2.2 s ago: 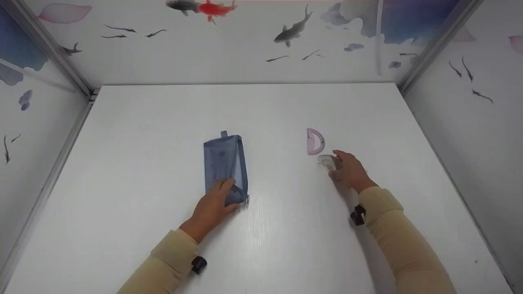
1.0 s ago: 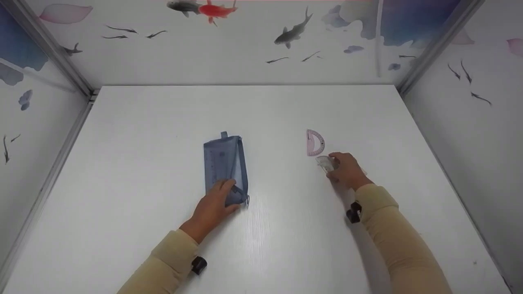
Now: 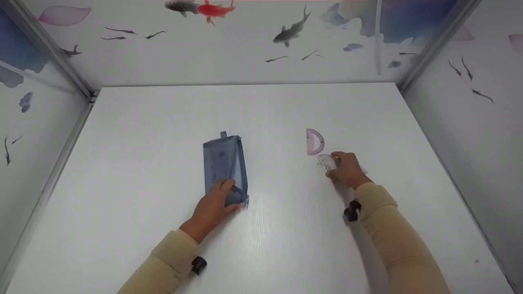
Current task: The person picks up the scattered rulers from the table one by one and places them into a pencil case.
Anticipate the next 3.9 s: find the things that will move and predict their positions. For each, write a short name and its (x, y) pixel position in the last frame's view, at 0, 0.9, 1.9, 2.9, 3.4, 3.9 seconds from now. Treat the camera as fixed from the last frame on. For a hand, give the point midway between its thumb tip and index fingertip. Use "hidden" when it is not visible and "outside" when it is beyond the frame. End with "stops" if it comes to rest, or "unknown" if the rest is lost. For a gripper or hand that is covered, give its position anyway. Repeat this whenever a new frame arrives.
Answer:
clear plastic protractor: (326, 163) (326, 161) (325, 158) (312, 150) (294, 146) (279, 148)
right hand: (333, 164) (334, 162) (332, 158) (319, 148) (299, 145) (285, 146)

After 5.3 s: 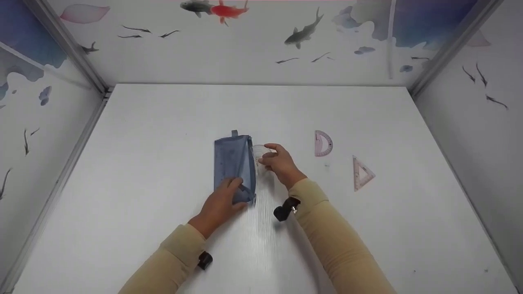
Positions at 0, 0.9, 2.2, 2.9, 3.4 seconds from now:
clear plastic protractor: (260, 155) (248, 164) (244, 167) hidden hidden
right hand: (265, 154) (254, 159) (248, 164) (253, 161) (257, 160)

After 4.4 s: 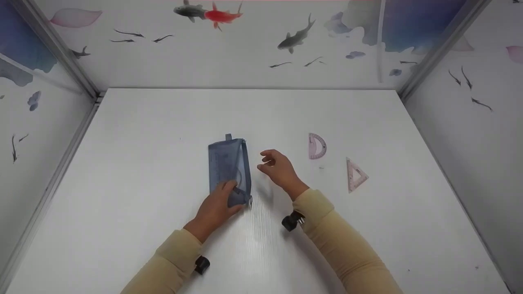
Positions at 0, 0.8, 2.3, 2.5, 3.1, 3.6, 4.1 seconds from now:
right hand: (264, 161) (275, 160) (300, 159) (303, 159) (321, 159) (333, 160) (347, 161)

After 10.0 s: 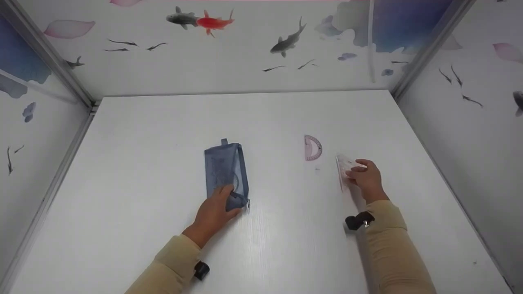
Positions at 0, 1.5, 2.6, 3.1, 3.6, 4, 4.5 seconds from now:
pink triangle ruler: (345, 170) (327, 166) (304, 167) (292, 166) (280, 166) (270, 167) (260, 167)
right hand: (354, 167) (336, 161) (313, 162) (303, 160) (290, 160) (281, 161) (269, 162)

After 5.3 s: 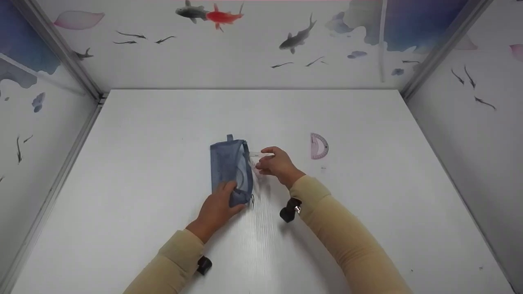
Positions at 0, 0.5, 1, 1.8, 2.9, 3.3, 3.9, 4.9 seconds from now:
pink triangle ruler: (255, 163) (250, 164) (246, 166) (243, 169) (242, 169) (241, 170) (239, 172) hidden
right hand: (264, 159) (259, 160) (254, 161) (249, 162) (250, 163) (248, 165) (247, 166) (253, 160)

